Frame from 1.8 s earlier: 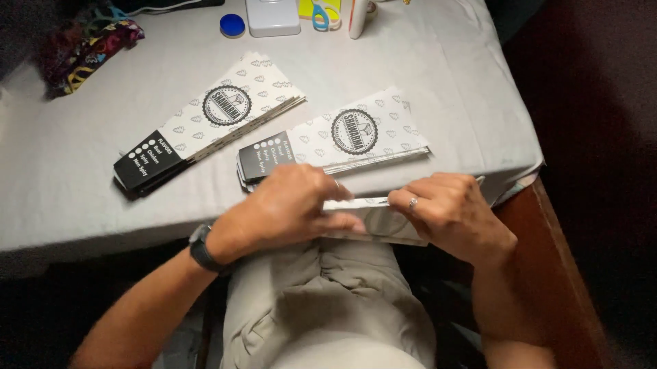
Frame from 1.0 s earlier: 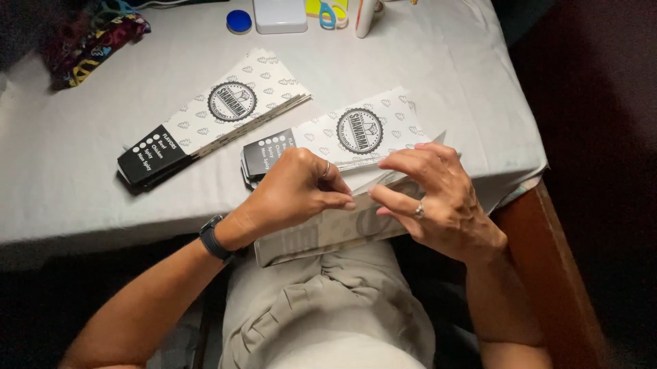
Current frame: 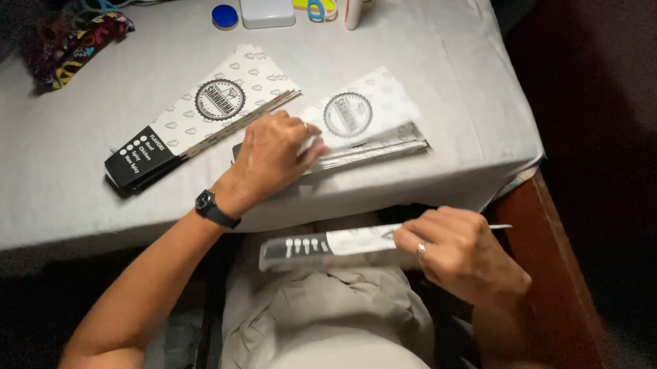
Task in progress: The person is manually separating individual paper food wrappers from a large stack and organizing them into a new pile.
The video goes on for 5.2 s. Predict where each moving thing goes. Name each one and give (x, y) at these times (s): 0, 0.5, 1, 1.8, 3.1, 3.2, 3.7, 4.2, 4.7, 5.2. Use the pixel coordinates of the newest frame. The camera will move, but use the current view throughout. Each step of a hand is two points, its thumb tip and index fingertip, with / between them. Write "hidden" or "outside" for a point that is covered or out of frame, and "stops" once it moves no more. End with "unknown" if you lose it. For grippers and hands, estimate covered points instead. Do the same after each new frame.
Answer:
bundle of folded paper wrappers: (359, 246) (356, 211) (349, 219) (374, 278) (353, 220) (352, 220) (350, 223) (369, 298) (354, 223) (351, 222)
single printed paper wrapper: hidden hidden hidden (327, 107) (329, 123) (329, 123) (329, 123) hidden hidden hidden
single printed paper wrapper: hidden hidden hidden hidden hidden hidden hidden (327, 102) (327, 124) (327, 124)
left hand: (328, 148)/(313, 142) (338, 203)/(336, 204) (344, 204)/(340, 197) (302, 70)/(291, 64) (348, 211)/(343, 204) (347, 213)/(342, 205) (351, 205)/(339, 203) (303, 81)/(291, 87) (341, 174)/(328, 164) (340, 210)/(335, 204)
right hand: (406, 230)/(403, 242) (374, 190)/(377, 191) (365, 196)/(360, 181) (418, 307)/(417, 299) (369, 199)/(367, 188) (370, 201)/(370, 190) (373, 212)/(395, 209) (428, 269)/(408, 284) (389, 210)/(392, 221) (373, 205)/(361, 195)

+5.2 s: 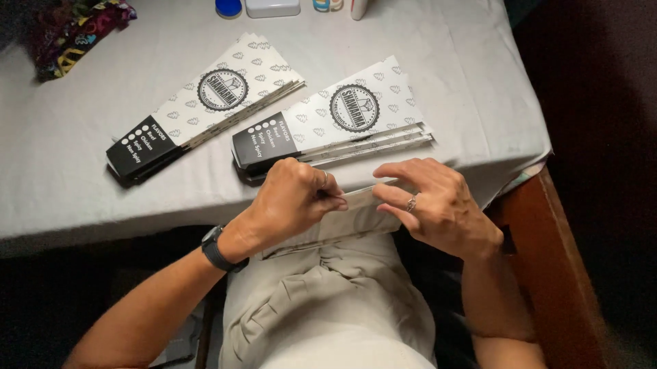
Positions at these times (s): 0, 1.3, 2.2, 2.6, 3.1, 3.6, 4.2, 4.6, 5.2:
bundle of folded paper wrappers: (354, 217) (353, 223) (360, 224) (359, 207) (357, 214) (366, 241) (356, 223) (360, 208) (358, 220)
single printed paper wrapper: hidden (350, 206) (331, 117) (331, 117) (331, 117) hidden hidden hidden hidden
single printed paper wrapper: hidden hidden hidden hidden hidden (340, 105) (333, 115) stops
left hand: (344, 205)/(338, 199) (346, 200)/(343, 202) (322, 147)/(310, 142) (347, 197)/(341, 195) (350, 206)/(344, 197) (306, 61)/(291, 57) (336, 149)/(318, 149) (344, 201)/(340, 197) (356, 206)/(346, 199)
right hand: (377, 201)/(365, 190) (377, 210)/(389, 213) (404, 224)/(389, 225) (379, 188)/(370, 192) (374, 196)/(371, 184) (416, 282)/(420, 280) (402, 222)/(393, 217) (378, 186)/(384, 200) (376, 196)/(385, 196)

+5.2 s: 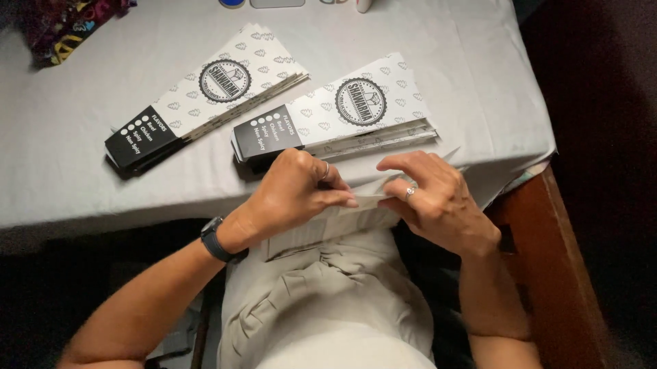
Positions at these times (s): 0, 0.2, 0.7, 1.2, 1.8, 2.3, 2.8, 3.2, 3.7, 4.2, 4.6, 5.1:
bundle of folded paper wrappers: (359, 217) (363, 226) (369, 233) (376, 250) (363, 218) (357, 224) (391, 261) (373, 227) (368, 214) (366, 216) (383, 234) (345, 104)
single printed paper wrapper: hidden (342, 145) (339, 111) (336, 107) (336, 107) (336, 107) hidden hidden hidden hidden hidden hidden
single printed paper wrapper: hidden hidden hidden hidden hidden hidden (339, 78) (332, 118) (331, 118) (331, 118) hidden hidden
single printed paper wrapper: hidden hidden hidden hidden hidden hidden hidden hidden hidden hidden (334, 102) (159, 67)
left hand: (358, 202)/(348, 195) (326, 126)/(319, 126) (310, 89)/(300, 110) (365, 215)/(358, 208) (344, 213)/(340, 216) (354, 213)/(348, 204) (290, 46)/(287, 47) (332, 146)/(308, 125) (352, 202)/(345, 202) (365, 204)/(341, 206) (285, 69)/(280, 73) (0, 37)/outside
right hand: (379, 193)/(387, 193) (396, 233)/(412, 232) (432, 247)/(411, 253) (430, 270)/(422, 265) (376, 195)/(376, 194) (376, 203)/(380, 198) (441, 267)/(432, 264) (429, 222)/(410, 223) (381, 193)/(376, 188) (384, 207)/(402, 201) (453, 282)/(442, 269) (383, 77)/(367, 90)

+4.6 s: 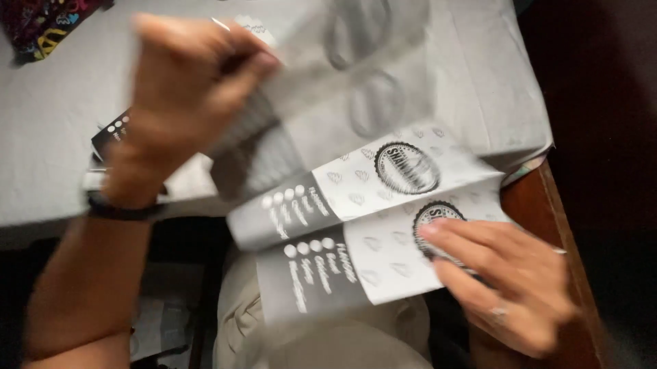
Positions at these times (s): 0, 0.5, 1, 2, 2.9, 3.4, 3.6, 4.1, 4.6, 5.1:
bundle of folded paper wrappers: (380, 231) (339, 99) (371, 138) (446, 231) (324, 122) hidden hidden hidden hidden hidden
pile of shawarma paper wrappers: (333, 130) (333, 130) (333, 130) (333, 130) (333, 130) (325, 119) (327, 123) (328, 124) (329, 117) (332, 126)
single printed paper wrapper: (328, 97) (147, 62) (267, 102) (331, 109) hidden hidden hidden hidden hidden hidden
left hand: (277, 63)/(272, 67) outside (213, 99)/(191, 100) (290, 74)/(287, 102) (219, 65)/(218, 52) (305, 181)/(299, 90) (290, 159)/(300, 89) (307, 167)/(306, 89) (303, 153)/(290, 125) (315, 164)/(304, 119)
right hand: (451, 278)/(440, 266) (377, 71)/(362, 84) (460, 57)/(458, 77) (509, 264)/(538, 210) (357, 98)/(350, 101) (383, 167)/(323, 74) (384, 155)/(324, 75) (378, 162)/(326, 82) (324, 180)/(314, 163) (321, 189)/(321, 161)

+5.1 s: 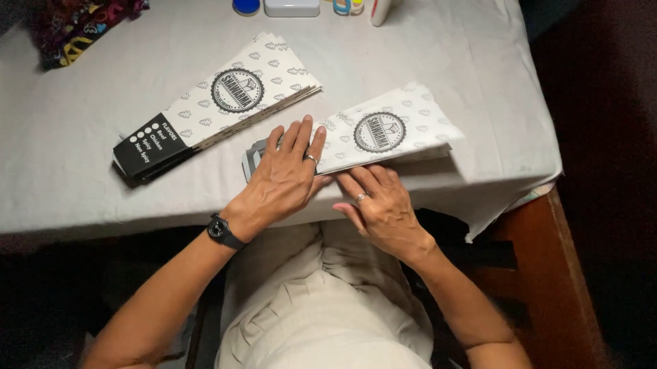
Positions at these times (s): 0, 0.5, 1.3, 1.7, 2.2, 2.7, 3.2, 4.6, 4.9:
bundle of folded paper wrappers: hidden hidden hidden hidden hidden (219, 108) (220, 84) (369, 234) (370, 217)
left hand: (332, 177)/(322, 133) (341, 187)/(321, 126) (310, 179)/(328, 100) (333, 152)/(329, 107) (309, 167)/(303, 127) (227, 143)/(196, 88) (188, 52)/(176, 50) (346, 159)/(330, 147) (362, 224)/(352, 204)
right hand: (337, 203)/(338, 175) (471, 143)/(478, 135) (402, 174)/(353, 101) (349, 190)/(346, 107) (401, 149)/(413, 107) (440, 147)/(446, 99) (457, 127)/(474, 85) (425, 226)/(401, 234) (390, 195)/(391, 200)

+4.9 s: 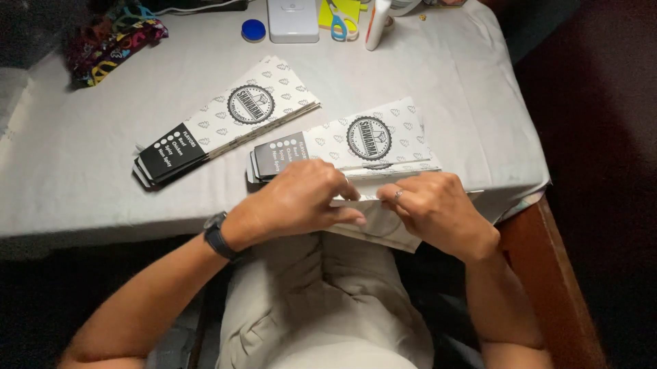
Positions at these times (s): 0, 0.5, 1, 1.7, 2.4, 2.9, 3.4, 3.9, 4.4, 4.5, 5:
bundle of folded paper wrappers: (370, 213) (363, 215) (363, 226) (367, 227) (361, 214) (362, 220) (393, 278) (363, 212) (360, 214) (361, 214) (382, 262)
single printed paper wrapper: hidden hidden (358, 163) (346, 140) (342, 137) (342, 137) hidden hidden hidden hidden hidden
single printed paper wrapper: hidden hidden hidden hidden hidden hidden (347, 117) (342, 135) (342, 135) (342, 135) hidden
left hand: (362, 219)/(353, 202) (355, 195)/(352, 191) (342, 143)/(339, 142) (361, 170)/(341, 166) (354, 207)/(350, 202) (361, 219)/(350, 206) (324, 97)/(314, 93) (367, 181)/(337, 195) (354, 204)/(352, 197) (356, 207)/(351, 199) (336, 90)/(320, 82)
right hand: (387, 193)/(388, 198) (376, 201)/(369, 185) (380, 230)/(395, 229) (406, 222)/(401, 230) (373, 208)/(370, 190) (376, 212)/(388, 199) (432, 299)/(434, 294) (389, 212)/(398, 212) (378, 206)/(374, 186) (376, 206)/(372, 184) (437, 303)/(435, 293)

